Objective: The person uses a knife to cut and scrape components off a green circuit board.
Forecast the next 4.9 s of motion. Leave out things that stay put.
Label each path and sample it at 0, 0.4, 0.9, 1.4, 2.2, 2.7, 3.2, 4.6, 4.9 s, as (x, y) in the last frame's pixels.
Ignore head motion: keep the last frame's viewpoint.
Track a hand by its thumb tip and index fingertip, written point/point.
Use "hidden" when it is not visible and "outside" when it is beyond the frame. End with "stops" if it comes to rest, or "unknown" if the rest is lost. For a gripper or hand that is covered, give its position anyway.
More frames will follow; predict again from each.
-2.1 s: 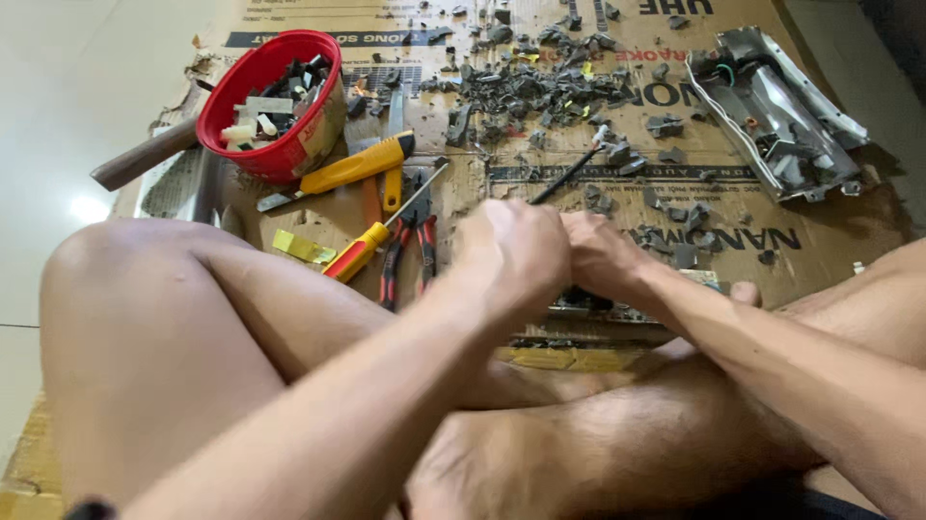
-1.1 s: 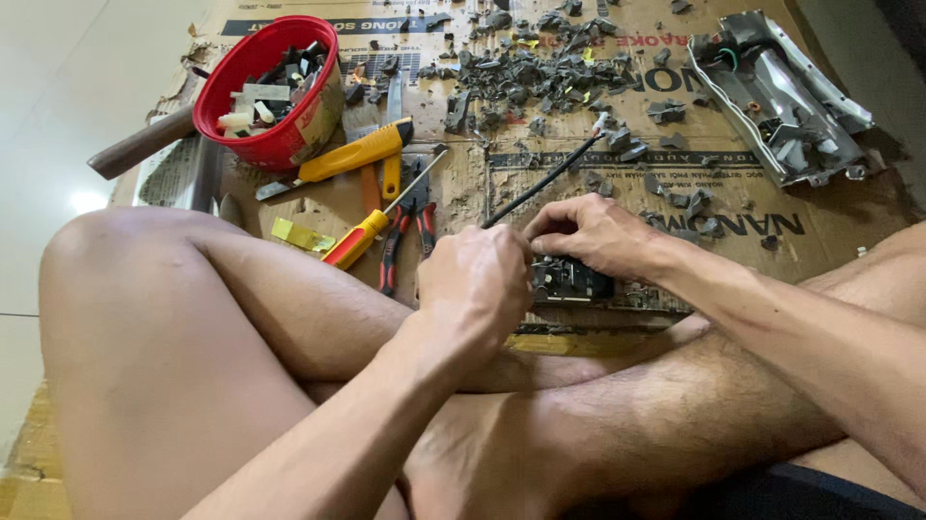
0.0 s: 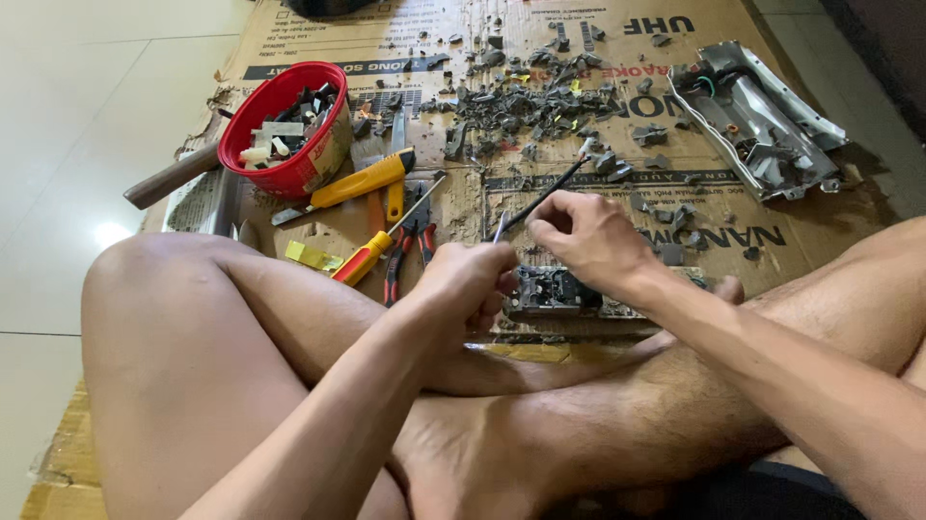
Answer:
circuit board with black cable: (596, 293) (596, 293) (575, 291) (578, 306) (585, 317) (570, 308) (581, 310) (601, 287) (635, 205)
orange-handled paintbrush: (373, 195) (373, 195) (373, 195) (373, 195) (375, 188) (480, 84) (608, 163) (550, 125) (433, 125)
thin wooden-handled pick tool: (499, 231) (477, 237) hidden hidden (301, 197) stops
pile of grey scrap fragments: (532, 110) (532, 110) (532, 110) (532, 110) (532, 110) (532, 110) (532, 110) (568, 92) (531, 96)
left hand: (521, 258)/(519, 282) (517, 259)/(515, 260) (286, 84)/(287, 84) (367, 221)/(353, 209) (393, 224)/(372, 241) (437, 111)/(450, 129) (611, 176)/(596, 186) (533, 117)/(533, 117) (392, 114)/(400, 135)
right hand: (532, 228)/(531, 228) (509, 248)/(515, 234) (539, 307)/(552, 261) (583, 341)/(566, 284) (580, 351)/(562, 299) (569, 346)/(525, 272) (551, 349)/(519, 276) (560, 316)/(533, 253) (575, 220)/(618, 175)

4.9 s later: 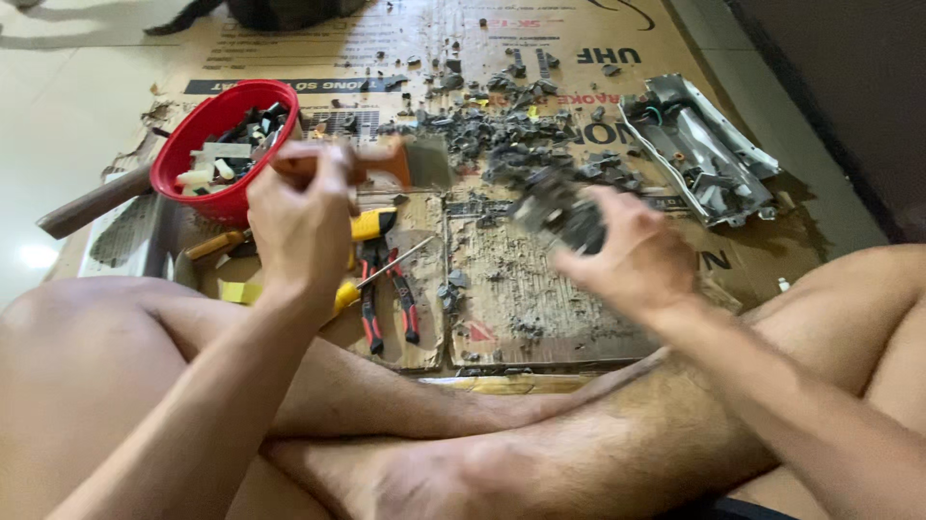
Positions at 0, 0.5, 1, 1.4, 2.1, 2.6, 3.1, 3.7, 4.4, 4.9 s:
circuit board with black cable: (593, 238) (632, 191) (594, 200) (592, 198) (723, 213) (665, 218) (636, 214) (620, 228) (616, 231) (614, 234)
orange-handled paintbrush: (388, 160) (455, 212) (469, 305) (449, 296) (510, 181) (478, 145) (514, 174) (494, 208) (447, 234) (464, 237)
pile of grey scrap fragments: (499, 142) (499, 142) (499, 142) (499, 142) (499, 142) (530, 138) (500, 134) (489, 146) stops
left hand: (343, 146)/(353, 167) (429, 190)/(434, 191) (458, 259)/(462, 268) (445, 258)/(441, 266) (483, 165)/(506, 171) (447, 124)/(451, 137) (475, 159)/(487, 170) (515, 191)/(513, 163) (430, 223)/(442, 222) (446, 226)/(447, 219)
right hand: (536, 251)/(576, 205) (576, 218)/(633, 175) (549, 228)/(606, 187) (558, 224)/(608, 174) (840, 103)/(810, 157) (727, 193)/(703, 199) (683, 219)/(685, 215) (659, 223)/(664, 232) (667, 241)/(684, 236) (663, 244)/(678, 238)

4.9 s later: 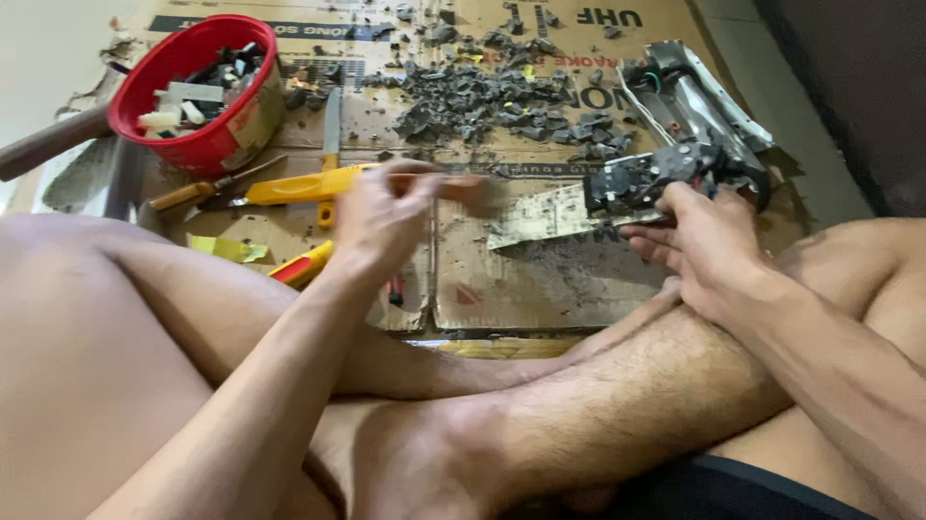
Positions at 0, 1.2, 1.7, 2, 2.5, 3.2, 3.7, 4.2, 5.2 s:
circuit board with black cable: (611, 195) (539, 262) (508, 249) (539, 248) (543, 248) (542, 254) (548, 252) stops
orange-handled paintbrush: (456, 188) (233, 180) stops
yellow and red screwdriver: (314, 260) (341, 242) (326, 178) (333, 182) (339, 215) (320, 233) (330, 226) (337, 257) (313, 244)
left hand: (436, 177)/(437, 172) (356, 251)/(334, 244) (343, 182)/(349, 183) (346, 189)/(347, 199) (353, 220)/(346, 222) (466, 262)/(460, 259) (329, 245)/(315, 238) (344, 225)/(352, 227) (245, 198)/(214, 194)
right hand: (661, 206)/(677, 200) (486, 218)/(553, 200) (509, 272)/(504, 231) (545, 242)/(517, 234) (482, 281)/(494, 254) (484, 302)/(504, 255) (483, 302)/(483, 256) (487, 298)/(495, 257) (484, 306)/(488, 260)

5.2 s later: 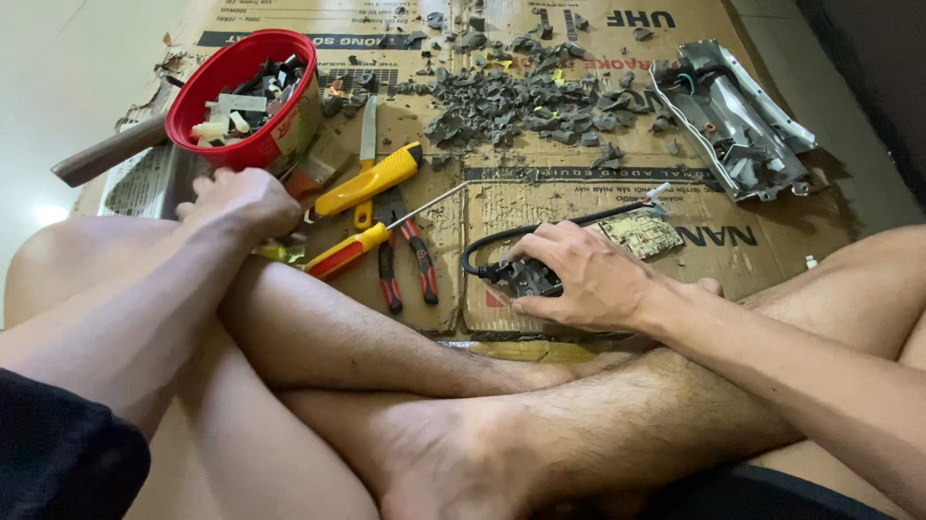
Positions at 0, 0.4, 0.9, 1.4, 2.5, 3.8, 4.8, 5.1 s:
thin wooden-handled pick tool: (258, 202) (294, 194) (475, 250) (489, 255) hidden hidden hidden (503, 247)
left hand: (286, 203)/(257, 200) (284, 198)/(271, 198) (487, 248)/(491, 249) (483, 247)/(483, 246) (522, 304)/(516, 304) (496, 311)/(498, 301) (489, 239)/(486, 249) (486, 243)/(476, 254)
right hand: (513, 309)/(517, 263) (514, 288)/(526, 251) (514, 297)/(533, 245) (512, 296)/(535, 247) (532, 280)/(545, 249) (523, 202)/(535, 195) (535, 281)/(541, 249) (528, 285)/(540, 249)

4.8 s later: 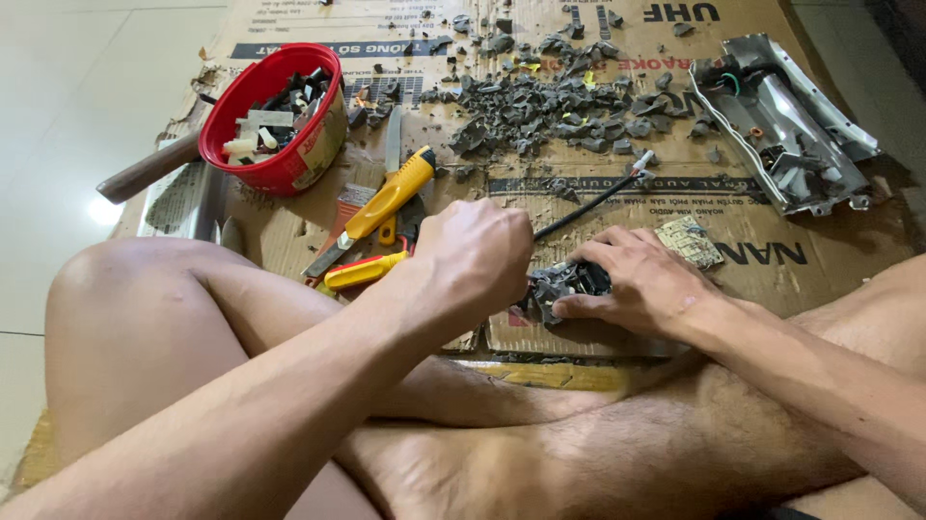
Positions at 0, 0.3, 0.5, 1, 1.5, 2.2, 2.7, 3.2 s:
circuit board with black cable: (619, 269) (616, 270) (617, 269) (614, 270) (612, 271) (606, 266) (621, 270) (599, 287)
left hand: (511, 261)/(507, 270) (507, 266)/(497, 275) (512, 261)/(497, 270) (515, 248)/(517, 263) (515, 322)/(517, 311) (537, 283)/(533, 289) (507, 270)/(509, 283) (505, 297)/(511, 304)
right hand: (559, 301)/(566, 266) (551, 305)/(566, 265) (549, 303)/(565, 265) (558, 303)/(565, 263) (548, 307)/(566, 265) (568, 295)/(556, 257) (556, 300)/(564, 264) (525, 263)/(528, 260)

